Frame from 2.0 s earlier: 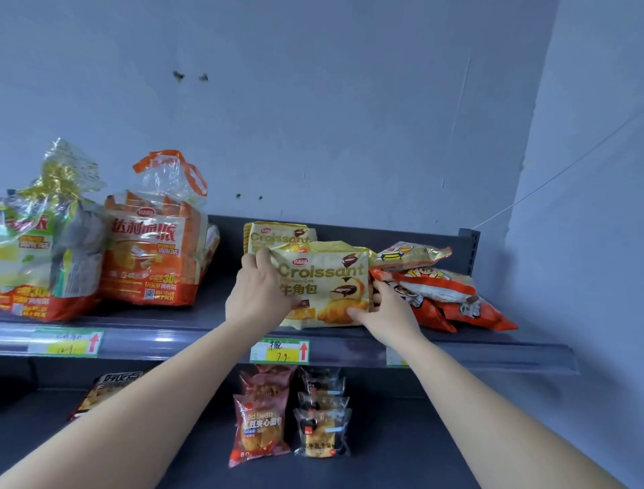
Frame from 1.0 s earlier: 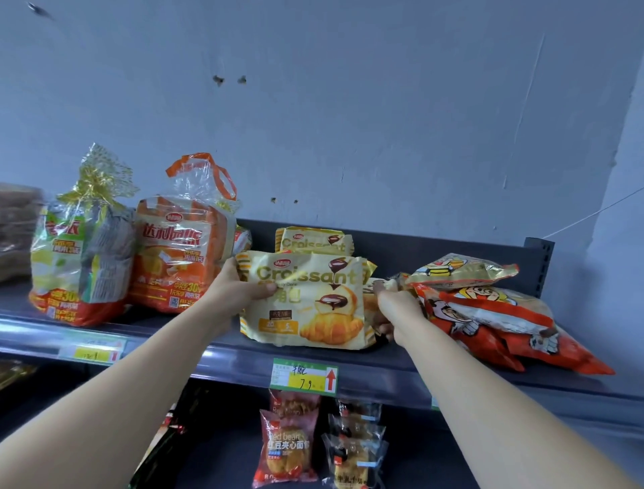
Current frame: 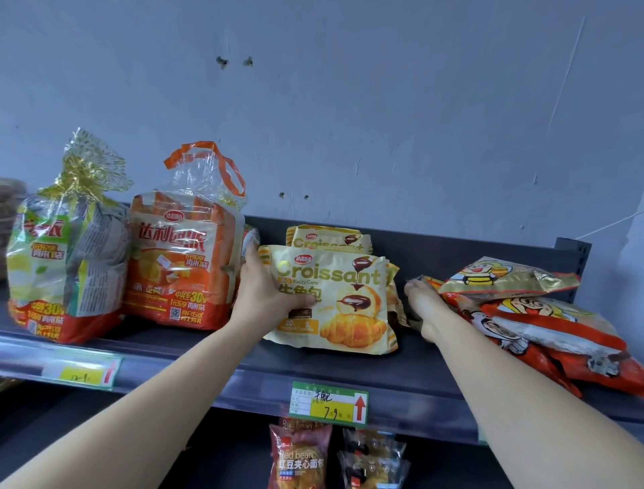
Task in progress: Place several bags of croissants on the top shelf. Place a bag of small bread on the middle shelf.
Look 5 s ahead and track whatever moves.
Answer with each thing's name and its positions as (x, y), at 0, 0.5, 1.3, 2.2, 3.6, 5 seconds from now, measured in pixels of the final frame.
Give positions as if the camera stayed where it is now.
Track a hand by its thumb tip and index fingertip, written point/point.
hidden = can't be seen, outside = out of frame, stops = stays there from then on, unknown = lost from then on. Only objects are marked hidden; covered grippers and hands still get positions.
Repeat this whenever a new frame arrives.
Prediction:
small clear bread packet: hidden hidden (435, 291) (408, 400) outside outside
left hand: (320, 299)/(258, 236) (317, 298)/(262, 228) (350, 344)/(338, 281) (356, 410)/(369, 418) outside outside/(333, 479)
right hand: (410, 285)/(412, 279) (416, 272)/(408, 277) (493, 257)/(443, 271) (470, 357)/(472, 405) outside outside

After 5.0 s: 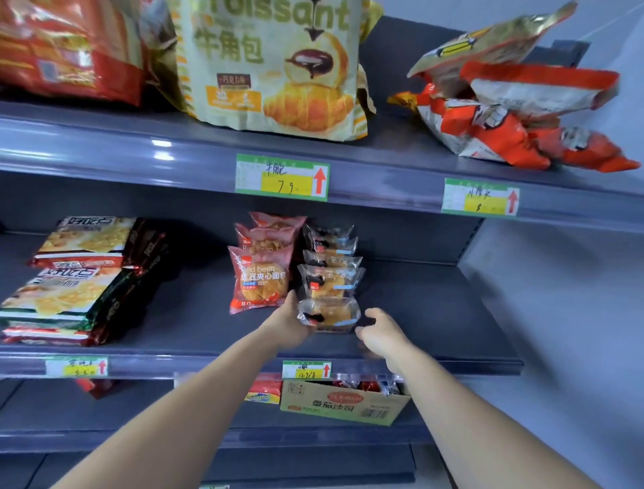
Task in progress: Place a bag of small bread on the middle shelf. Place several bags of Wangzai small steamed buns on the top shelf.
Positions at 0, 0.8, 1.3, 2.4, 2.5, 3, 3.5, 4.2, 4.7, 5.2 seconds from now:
small clear bread packet: (329, 314) (330, 308) (332, 309) (359, 290) (359, 290) hidden hidden hidden hidden hidden
red Wangzai bun bags with bee mascot: (513, 69) (513, 69) (513, 69) (513, 69) (512, 61) (493, 90) (485, 22) outside outside outside
red Wangzai bun bags with white mascot: (513, 136) (513, 136) (513, 136) (513, 136) (513, 136) (513, 136) (513, 136) (499, 133) (473, 132) (535, 124)
left hand: (314, 328)/(294, 283) (320, 323)/(310, 287) (321, 324)/(316, 298) (500, 36)/(483, 26) (510, 8)/outside (480, 9)/(454, 57) outside/(491, 7) outside outside outside
right hand: (357, 327)/(362, 308) (353, 295)/(352, 306) (371, 310)/(366, 311) (634, 21)/(620, 46) (613, 32)/(614, 48) (539, 95)/(540, 104) (571, 29)/outside (513, 94)/(503, 109) (458, 112)/(473, 115) (544, 91)/(548, 95)

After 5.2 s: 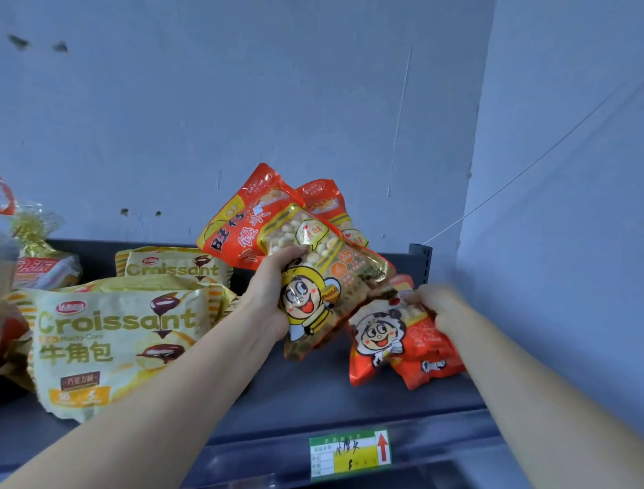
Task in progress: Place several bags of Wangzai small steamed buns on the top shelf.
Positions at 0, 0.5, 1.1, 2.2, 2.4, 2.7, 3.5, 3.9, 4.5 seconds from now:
red Wangzai bun bags with bee mascot: (300, 260) (321, 285) (310, 273) (322, 307) (321, 310) (315, 306) (319, 300) (324, 286) (326, 312)
red Wangzai bun bags with white mascot: (397, 338) (399, 355) hidden (382, 248) (380, 234) (364, 233) hidden hidden hidden
left hand: (314, 251)/(322, 258) (339, 277)/(346, 285) (334, 310)/(305, 273) (335, 279)/(312, 267) (334, 285)/(312, 272) (333, 281)/(296, 265) (331, 276)/(297, 254) (338, 259)/(299, 239) (344, 305)/(299, 267)
right hand: (400, 304)/(406, 302) (398, 310)/(409, 312) (355, 288)/(349, 286) (364, 266)/(369, 276) (362, 272)/(357, 258) (345, 270)/(336, 262) (358, 217)/(332, 239) (375, 203)/(341, 224) (345, 242)/(358, 234)

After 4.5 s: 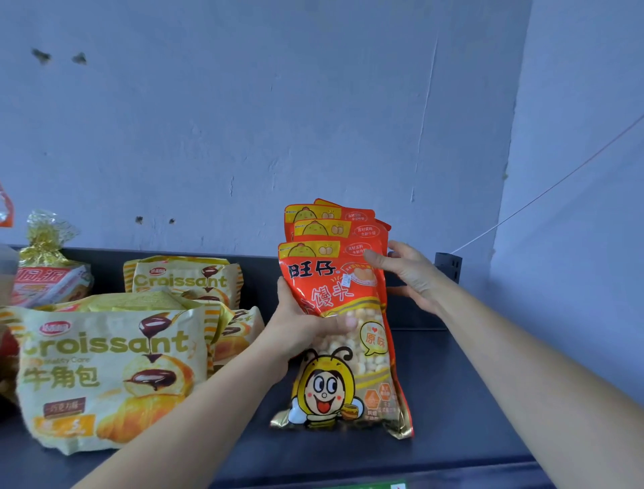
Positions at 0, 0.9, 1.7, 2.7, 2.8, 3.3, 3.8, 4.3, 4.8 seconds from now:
red Wangzai bun bags with bee mascot: (340, 331) (341, 314) (355, 295) (351, 303) (352, 303) (348, 304) (347, 305) (358, 309) (359, 314)
red Wangzai bun bags with white mascot: hidden hidden hidden hidden hidden hidden (312, 332) (317, 313) (316, 315)
left hand: (358, 327)/(310, 280) (366, 322)/(303, 261) (351, 350)/(306, 249) (359, 309)/(340, 275) (361, 315)/(340, 277) (363, 359)/(343, 297) (319, 245)/(317, 247) (318, 204)/(346, 228) (315, 199)/(319, 220)
right hand: (360, 254)/(376, 243) (352, 298)/(353, 265) (365, 372)/(372, 285) (372, 288)/(368, 262) (379, 287)/(374, 262) (407, 263)/(360, 277) (422, 254)/(376, 264) (419, 218)/(371, 237) (409, 208)/(369, 228)

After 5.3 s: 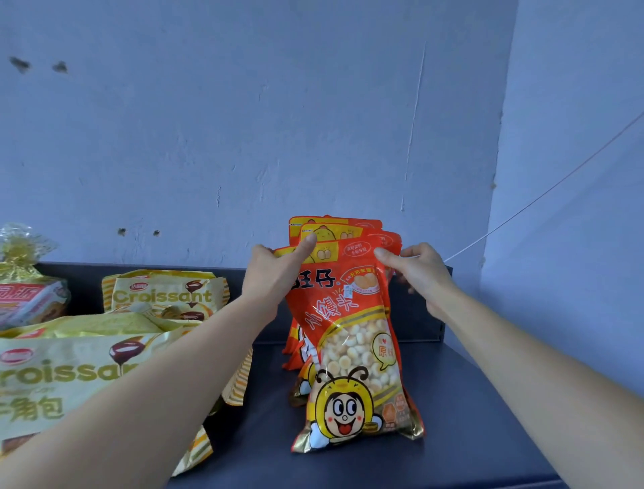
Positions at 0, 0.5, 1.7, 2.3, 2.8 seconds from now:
red Wangzai bun bags with bee mascot: (347, 338) (346, 303) (350, 317) (345, 326) (344, 326)
left hand: (314, 233)/(284, 255) (318, 236)/(316, 221) (339, 397)/(320, 337) (339, 355)/(322, 329) (332, 351)/(315, 328)
right hand: (375, 247)/(398, 254) (389, 249)/(394, 244) (356, 381)/(363, 337) (370, 347)/(374, 337) (372, 344)/(389, 317)

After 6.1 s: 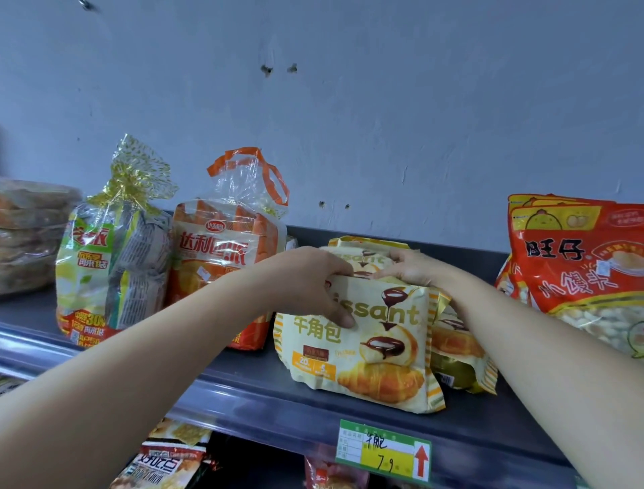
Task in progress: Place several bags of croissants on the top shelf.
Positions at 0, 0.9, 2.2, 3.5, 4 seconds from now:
yellow croissant bag: (357, 341) (356, 347) (378, 326) (383, 326) (397, 325)
yellow croissant bag: (453, 341) (473, 347) (394, 262) (395, 274) (396, 267)
left hand: (363, 321)/(358, 273) (363, 341)/(372, 256) (386, 275)/(369, 238) (367, 311)/(378, 253) (386, 302)/(384, 242)
right hand: (358, 273)/(368, 261) (433, 306)/(442, 309) (383, 251)/(393, 240) (412, 320)/(383, 261) (402, 313)/(389, 250)

